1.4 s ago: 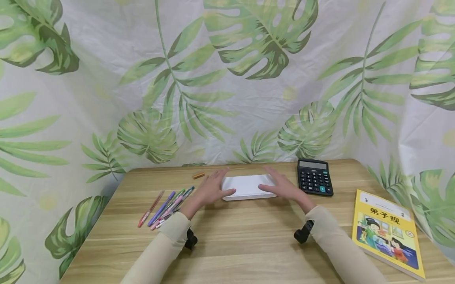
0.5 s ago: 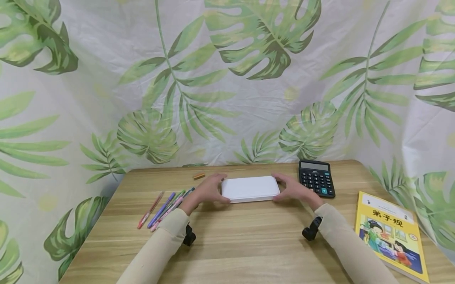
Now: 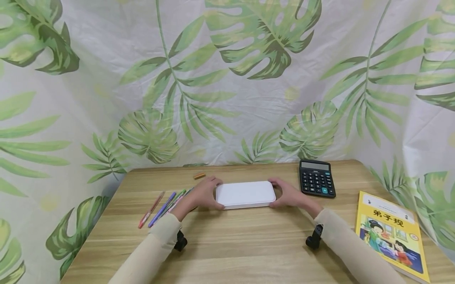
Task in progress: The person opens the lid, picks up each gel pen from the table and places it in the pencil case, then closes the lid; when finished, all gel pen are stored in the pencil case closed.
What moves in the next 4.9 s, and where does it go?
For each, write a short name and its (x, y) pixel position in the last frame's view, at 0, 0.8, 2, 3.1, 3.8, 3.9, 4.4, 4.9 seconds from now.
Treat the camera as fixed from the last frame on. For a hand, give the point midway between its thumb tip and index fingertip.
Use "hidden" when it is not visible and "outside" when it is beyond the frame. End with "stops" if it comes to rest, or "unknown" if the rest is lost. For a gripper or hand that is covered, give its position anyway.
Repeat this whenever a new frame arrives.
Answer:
white pencil case: (245, 195) (241, 205) stops
left hand: (216, 194) (215, 208) (233, 209) (234, 209) (236, 208) (236, 208) (237, 202) (235, 200)
right hand: (260, 192) (255, 201) stops

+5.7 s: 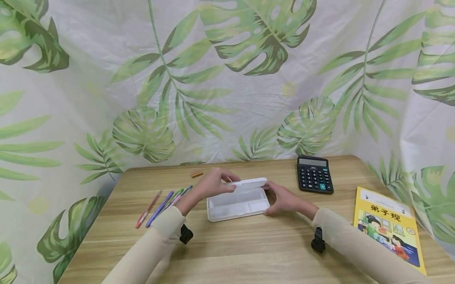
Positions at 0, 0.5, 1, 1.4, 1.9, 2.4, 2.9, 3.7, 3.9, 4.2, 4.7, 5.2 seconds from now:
left hand: (229, 183) (228, 179) (226, 175) (225, 167) (225, 166) (225, 167) (217, 167) (164, 179) (154, 184) (150, 193) (148, 200) (148, 200)

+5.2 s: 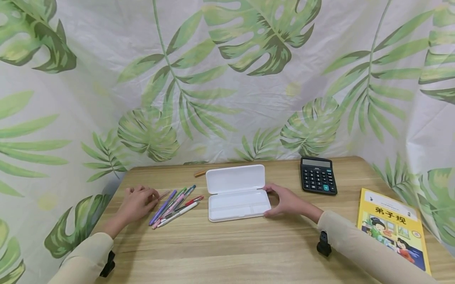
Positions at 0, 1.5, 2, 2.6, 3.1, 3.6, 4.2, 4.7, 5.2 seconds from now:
pink gel pen: (154, 202) (154, 199) (162, 192) (182, 186) (207, 184) (226, 184) (235, 189) (240, 194) (240, 195)
left hand: (152, 199) (149, 196) (159, 190) (180, 184) (204, 183) (223, 183) (232, 188) (235, 192) (235, 194)

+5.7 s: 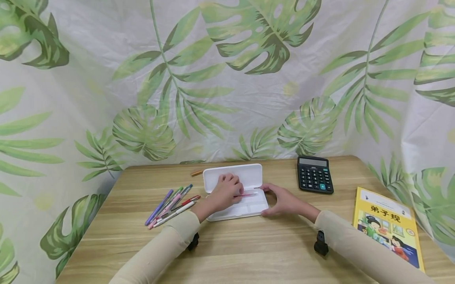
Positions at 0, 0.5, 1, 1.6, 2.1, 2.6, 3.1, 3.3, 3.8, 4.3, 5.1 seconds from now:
left hand: (233, 195) (234, 194) (227, 193) (196, 185) (169, 186) (157, 195) (151, 205) (149, 206) (146, 207) (144, 206) (147, 201)

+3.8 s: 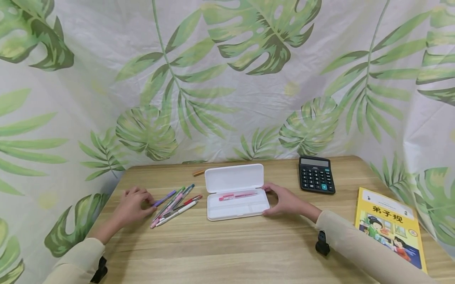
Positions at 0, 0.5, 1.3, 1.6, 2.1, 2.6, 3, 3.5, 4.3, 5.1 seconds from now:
purple gel pen: (159, 203) (159, 202) (161, 197) (167, 193) (175, 188) (195, 188) (208, 188) (225, 191) (239, 196) (242, 196)
left hand: (148, 206) (146, 205) (149, 200) (155, 196) (163, 191) (181, 191) (194, 190) (210, 191) (223, 196) (228, 197)

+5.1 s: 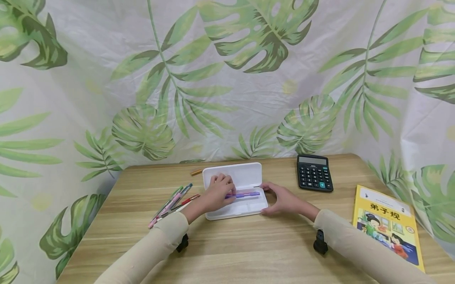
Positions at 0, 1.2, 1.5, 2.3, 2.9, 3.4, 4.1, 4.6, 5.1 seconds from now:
left hand: (227, 196) (226, 196) (227, 195) (219, 191) (186, 188) (168, 193) (163, 198) stops

